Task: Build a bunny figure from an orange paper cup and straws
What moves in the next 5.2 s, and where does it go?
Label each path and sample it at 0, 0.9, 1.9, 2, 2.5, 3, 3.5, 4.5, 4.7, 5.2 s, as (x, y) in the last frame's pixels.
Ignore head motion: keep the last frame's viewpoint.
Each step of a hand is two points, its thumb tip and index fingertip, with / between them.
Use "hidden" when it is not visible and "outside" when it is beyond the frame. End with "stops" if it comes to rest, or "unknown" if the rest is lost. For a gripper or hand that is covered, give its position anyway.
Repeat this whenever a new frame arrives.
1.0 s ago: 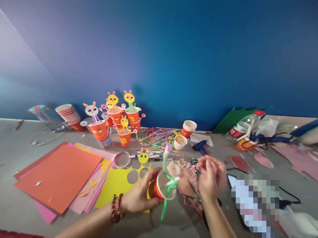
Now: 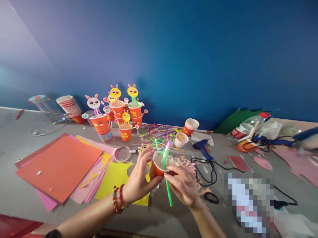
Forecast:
left hand: (160, 176)/(155, 154) (160, 174)/(164, 176) (161, 173)/(168, 178) (160, 174)/(167, 177) (159, 176)/(166, 181) (161, 175)/(166, 175) (166, 175)/(165, 176) (163, 175)/(165, 180) (161, 174)/(164, 179) (161, 172)/(164, 176)
right hand: (170, 179)/(163, 175) (170, 179)/(164, 176) (172, 178)/(168, 173) (171, 178)/(167, 174) (170, 177)/(167, 173) (169, 176)/(167, 173) (168, 179)/(171, 179) (168, 179)/(166, 178) stops

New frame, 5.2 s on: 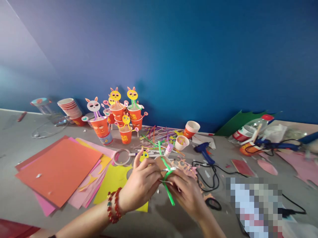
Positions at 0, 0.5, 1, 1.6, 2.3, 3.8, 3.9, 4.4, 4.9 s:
orange paper cup with green and white straws: (161, 171) (160, 173) (159, 176) (159, 181) (160, 182) (150, 203) (151, 200) (152, 194) (150, 193)
left hand: (160, 177)/(163, 181) (161, 179)/(162, 182) (160, 182)/(162, 185) (157, 179)/(159, 178) (152, 171)/(157, 157) (157, 177)/(157, 176) (155, 176)/(156, 173) (155, 166)/(159, 166) (157, 167)/(161, 164)
right hand: (167, 183)/(164, 184) (167, 183)/(165, 186) (165, 185)/(164, 189) (163, 182)/(161, 181) (203, 164)/(198, 166) (152, 180)/(158, 182) (154, 179)/(156, 179) (156, 171)/(161, 171) (157, 169)/(163, 170)

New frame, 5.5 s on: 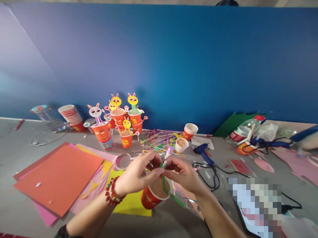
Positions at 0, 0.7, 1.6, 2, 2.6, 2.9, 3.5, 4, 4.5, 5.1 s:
orange paper cup with green and white straws: (155, 194) (157, 198) (158, 200) (159, 200) (158, 192) (161, 201) (161, 192) (160, 189) (160, 187) (161, 186)
left hand: (160, 168)/(160, 167) (161, 164)/(160, 166) (161, 162)/(159, 165) (162, 160)/(159, 166) (161, 167)/(164, 164) (161, 166)/(162, 164) (162, 164)/(160, 164) (163, 164)/(159, 165) stops
right hand: (160, 171)/(163, 172) (162, 171)/(166, 167) (162, 168)/(165, 168) (163, 168)/(165, 170) (165, 171)/(167, 172) (165, 172)/(168, 173) (164, 167)/(169, 173) (164, 166)/(170, 172) (165, 164)/(170, 171) (165, 162)/(169, 165)

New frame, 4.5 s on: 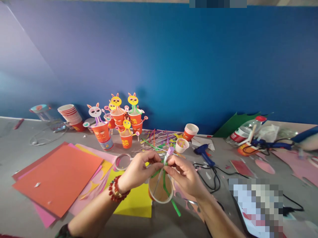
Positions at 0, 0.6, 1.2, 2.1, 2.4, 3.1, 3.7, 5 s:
orange paper cup with green and white straws: (160, 188) (161, 188) (165, 201) (162, 191) (164, 191) (163, 202) (151, 183) (154, 185)
left hand: (163, 163)/(158, 167) (164, 163)/(163, 165) (140, 164)/(137, 173) (161, 203)/(160, 177) (152, 181)/(149, 178) (161, 212)/(162, 175) (147, 186)/(144, 158) (147, 186)/(151, 167)
right hand: (166, 165)/(171, 172) (166, 163)/(170, 167) (176, 172)/(177, 176) (164, 180)/(161, 178) (167, 178)/(165, 178) (160, 186)/(159, 189) (163, 192)/(165, 181) (175, 183)/(165, 179)

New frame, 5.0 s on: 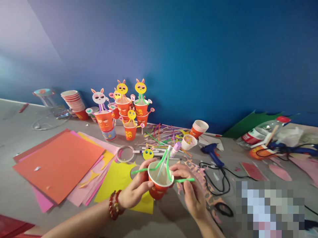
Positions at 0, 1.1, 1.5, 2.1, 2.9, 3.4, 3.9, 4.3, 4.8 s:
orange paper cup with green and white straws: (160, 180) (157, 189) (158, 194) (155, 191) (160, 188) (165, 200) (163, 199) (166, 200) (164, 196)
left hand: (151, 181)/(156, 162) (146, 167)/(159, 165) (148, 172)/(160, 170) (156, 188)/(158, 158) (160, 197)/(157, 160) (161, 223)/(160, 174) (159, 222)/(161, 179) (161, 224)/(160, 176) (161, 215)/(158, 170)
right hand: (184, 181)/(171, 175) (170, 186)/(159, 178) (170, 183)/(161, 177) (184, 198)/(168, 178) (179, 186)/(167, 170) (194, 234)/(169, 197) outside/(171, 206) (192, 218)/(171, 194) (180, 211)/(167, 187)

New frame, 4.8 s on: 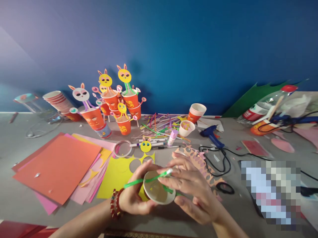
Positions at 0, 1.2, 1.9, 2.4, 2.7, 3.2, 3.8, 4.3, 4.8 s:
orange paper cup with green and white straws: (158, 188) (140, 161) (146, 174) (143, 175) (139, 174) (138, 184) (149, 178) (144, 172) (150, 173)
left hand: (158, 206)/(151, 163) (133, 149)/(137, 144) (139, 173)/(132, 145) (133, 178)/(127, 146) (126, 177)/(121, 143) (125, 211)/(114, 158) (143, 204)/(150, 159) (134, 182)/(144, 163) (143, 176)/(149, 163)
right hand: (174, 202)/(159, 180) (148, 175)/(144, 183) (147, 184)/(146, 184) (143, 191)/(140, 189) (137, 198)/(139, 198) (137, 202)/(136, 195) (144, 195)/(148, 194) (144, 194)/(142, 194) (145, 186)/(146, 190)

